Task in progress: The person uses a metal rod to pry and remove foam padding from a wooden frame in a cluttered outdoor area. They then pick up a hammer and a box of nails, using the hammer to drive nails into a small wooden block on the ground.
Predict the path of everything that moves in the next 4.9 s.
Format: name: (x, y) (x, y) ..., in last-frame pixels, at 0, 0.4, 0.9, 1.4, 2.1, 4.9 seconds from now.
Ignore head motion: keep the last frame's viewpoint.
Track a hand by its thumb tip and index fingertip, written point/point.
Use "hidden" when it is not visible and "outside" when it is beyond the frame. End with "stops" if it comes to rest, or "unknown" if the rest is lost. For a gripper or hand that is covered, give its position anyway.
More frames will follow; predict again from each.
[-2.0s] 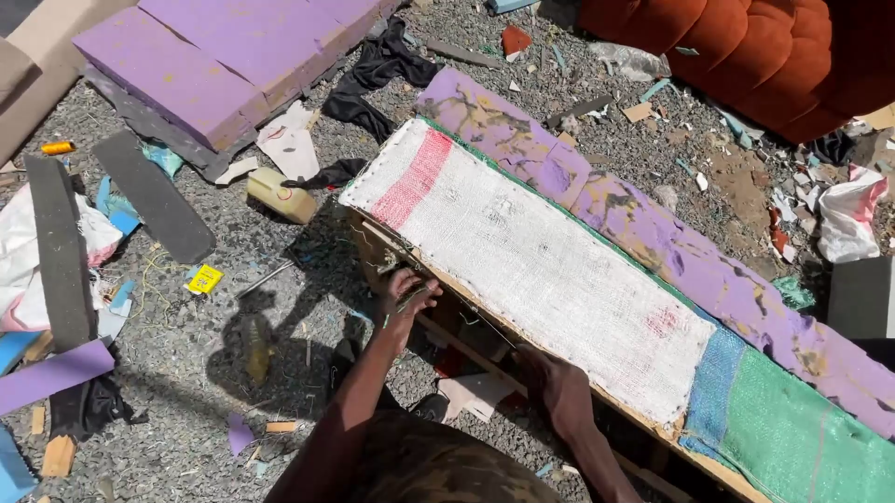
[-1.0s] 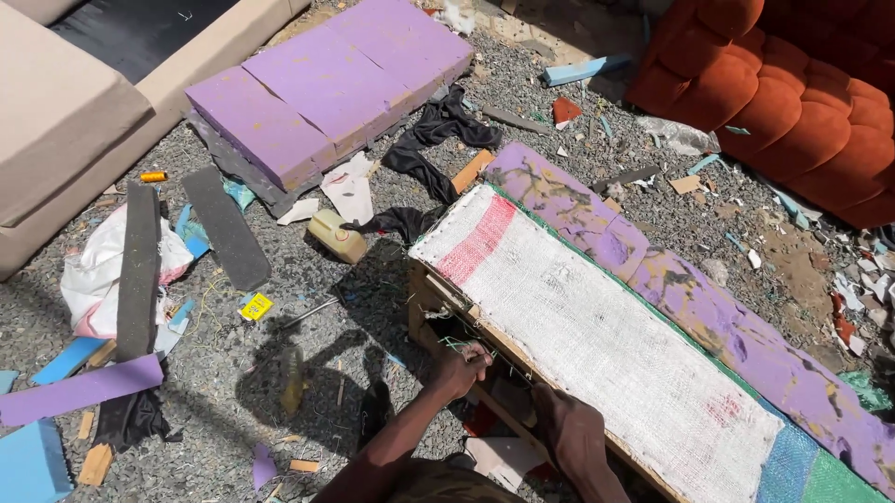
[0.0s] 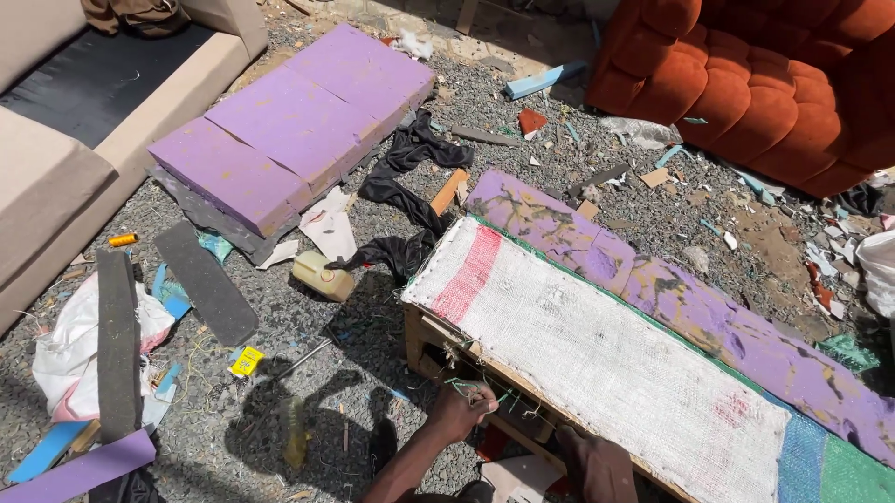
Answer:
long thin metal saw blade: (531, 415) (541, 429) (518, 415) (547, 446) (553, 455) hidden
bunch of green sack threads: (475, 394) (492, 402) (490, 415) (467, 408) (459, 379) hidden
left hand: (494, 405)/(494, 407) (507, 419)/(506, 420) (504, 432)/(503, 436) (469, 431)/(468, 436) (483, 377)/(484, 384) (373, 419)/(382, 403)
right hand: (567, 461)/(560, 434) (561, 481)/(562, 455) (563, 455)/(558, 450) (592, 486)/outside outside unknown

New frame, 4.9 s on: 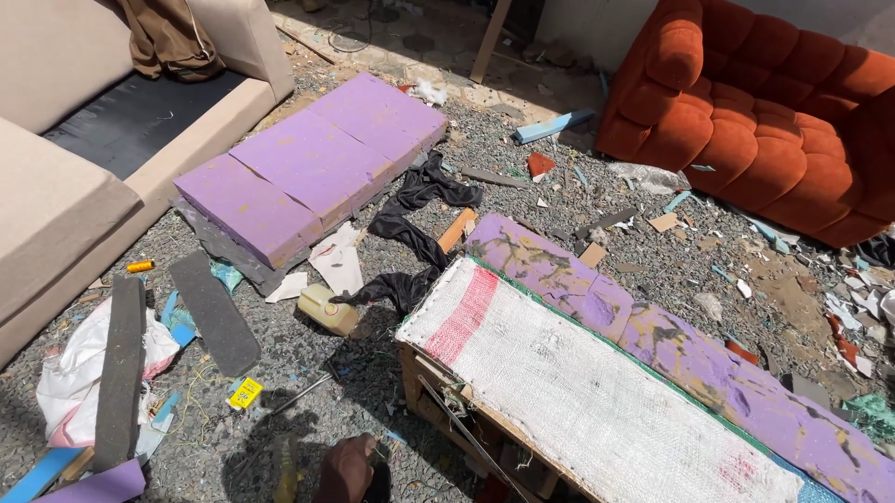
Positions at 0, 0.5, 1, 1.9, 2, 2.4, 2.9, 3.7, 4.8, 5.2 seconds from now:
long thin metal saw blade: hidden (488, 404) (487, 406) (475, 407) (476, 406) (487, 392) (484, 387) (471, 370) (514, 379) (525, 390)
small tuft of white sack fibers: (453, 402) (453, 402) (457, 403) (426, 424) (418, 433) hidden hidden hidden hidden hidden
left hand: (363, 465)/(374, 448) (378, 450)/(392, 421) (471, 421)/(439, 397) (427, 432)/(425, 422) (422, 439)/(415, 428) (392, 432)/(381, 432) (454, 393)/(447, 384) (457, 400)/(456, 399) (444, 441)/(434, 428) (489, 437)/(486, 427)

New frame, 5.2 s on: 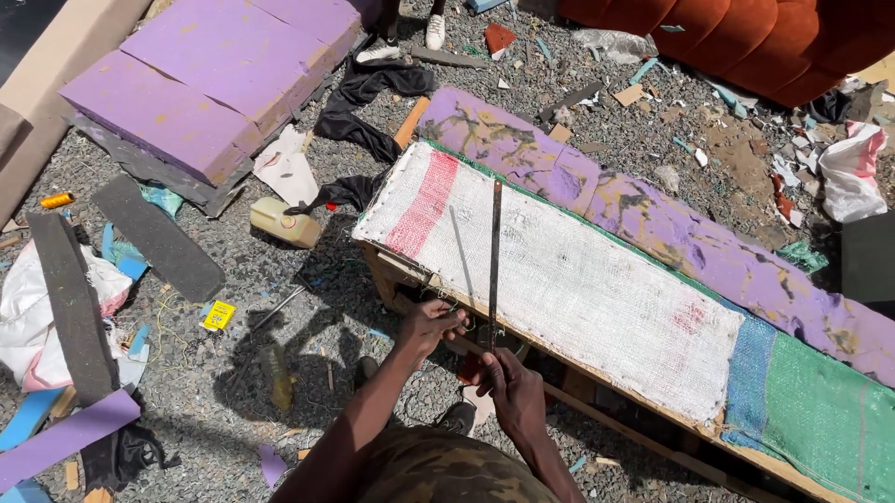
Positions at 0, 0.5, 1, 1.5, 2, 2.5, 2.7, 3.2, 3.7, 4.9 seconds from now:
long thin metal saw blade: (494, 265) (475, 301) (488, 337) (532, 366) (539, 372) (524, 349) (517, 337) (512, 353) (523, 386) (534, 360)
loose green sack strand: hidden (432, 343) (459, 332) (453, 312) (471, 324) (469, 338) (456, 341) (471, 342) (424, 346) hidden
left hand: (463, 316)/(459, 308) (456, 332)/(461, 323) (461, 346)/(463, 340) (441, 314)/(447, 306) (467, 321)/(467, 312) (484, 333)/(483, 338) (483, 333)/(481, 335) (483, 343)/(486, 350) (432, 357)/(425, 350) (512, 350)/(466, 321)
right hand: (485, 357)/(479, 372) (503, 384)/(498, 391) (558, 420)/(549, 392) (614, 438)/(599, 412) (599, 430)/(593, 411) (569, 388)/(559, 365) (534, 365)/(536, 362) (547, 379)/(539, 363) (585, 431)/(573, 453) (605, 452)/(598, 435)

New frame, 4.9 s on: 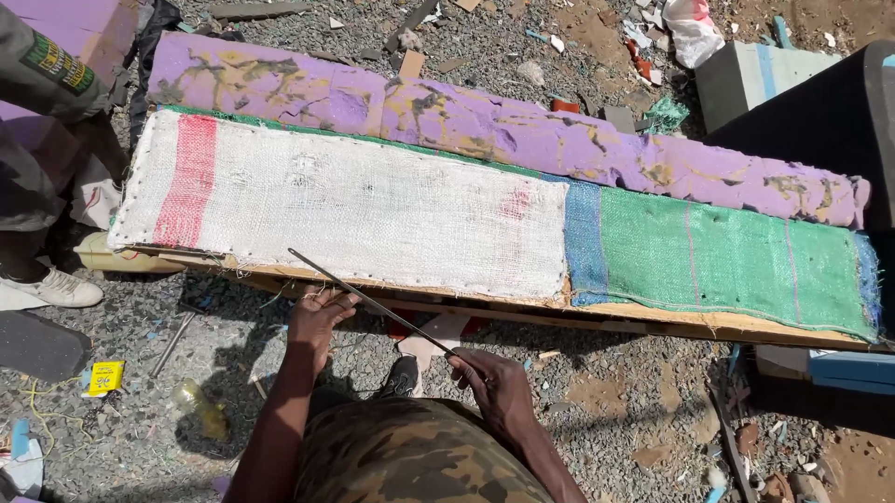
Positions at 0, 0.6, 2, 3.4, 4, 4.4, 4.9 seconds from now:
long thin metal saw blade: (371, 302) (376, 313) (349, 302) (366, 294) (384, 298) (360, 319) (338, 315)
loose green sack strand: hidden (322, 303) (324, 294) (324, 302) (287, 342) (266, 363) hidden
left hand: (355, 300)/(314, 287) (331, 302)/(333, 298) (317, 294)/(290, 283) (321, 310)/(322, 335) (304, 326)/(307, 338) (285, 354)/(264, 372) (220, 423)/(214, 432)
right hand: (460, 362)/(458, 348) (429, 336)/(426, 329) (405, 328)/(395, 308) (400, 304)/(395, 302) (450, 322)/(429, 302) (428, 343)/(419, 340) (423, 373)/(412, 352)

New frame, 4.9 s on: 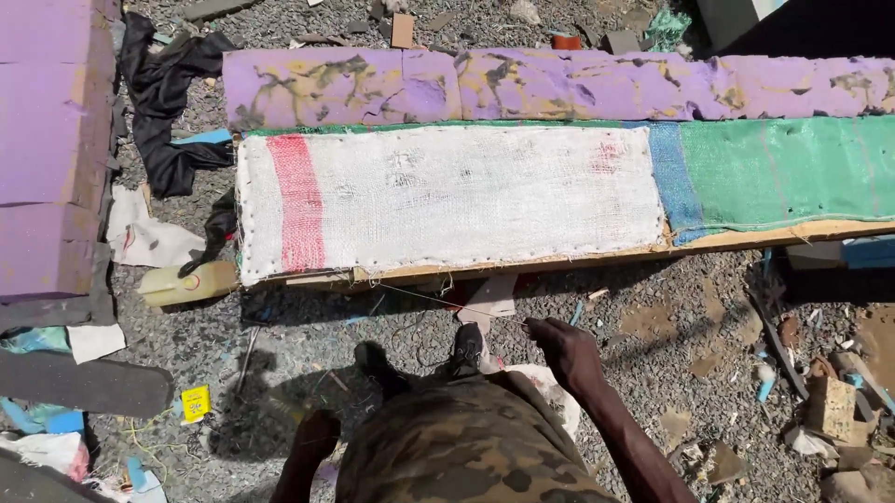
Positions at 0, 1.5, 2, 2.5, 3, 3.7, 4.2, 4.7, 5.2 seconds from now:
long thin metal saw blade: (445, 302) (393, 238) (374, 273) (193, 267) (205, 258) (214, 265) (185, 188) (142, 64) (182, 68)
left hand: (337, 422)/(333, 431) (233, 313)/(247, 310) (224, 285)/(222, 280) (245, 283)/(242, 284) (244, 283)/(240, 282) (209, 288)/(209, 281) (177, 285)/(143, 273) (197, 159)/(208, 155) (243, 159)/(254, 152)
right hand: (542, 338)/(527, 322) (438, 331)/(429, 341) (439, 341)/(444, 358) (250, 342)/(258, 362) (238, 349)/(251, 359) (243, 347)/(267, 355) (201, 292)/(216, 304) (165, 173)/(176, 187) (156, 167)/(177, 181)

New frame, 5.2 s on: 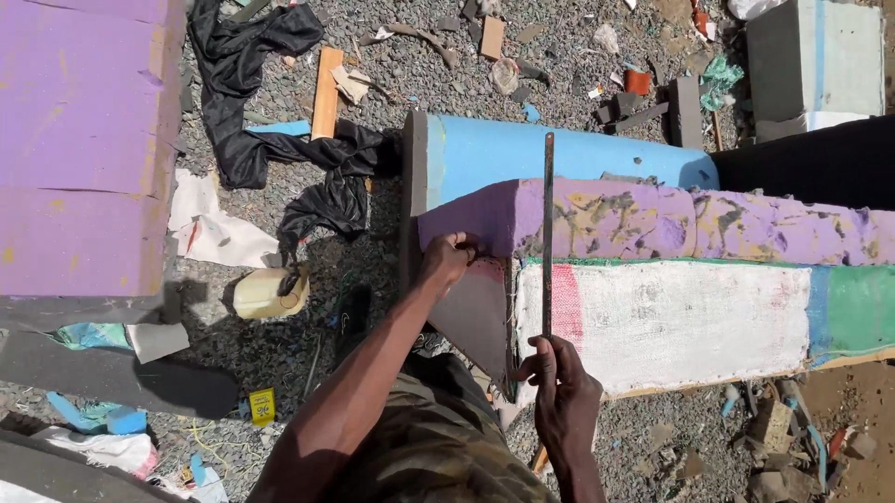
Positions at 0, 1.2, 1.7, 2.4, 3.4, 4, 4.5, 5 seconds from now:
long thin metal saw blade: (547, 238) (487, 279) (479, 272) (471, 305) stops
left hand: (470, 252)/(467, 237) (466, 262)/(460, 255) (468, 267)/(454, 281) (411, 284)/(414, 270) (433, 251)/(431, 263) (368, 287)/(364, 272) (459, 264)/(458, 262) (438, 263)/(439, 270)
right hand: (542, 347)/(530, 344) (497, 359)/(467, 398) (463, 366)/(472, 350) (481, 383)/(455, 422) (471, 372)/(448, 401) (476, 401)/(456, 418) (476, 393)/(465, 386) (482, 387)/(453, 409)

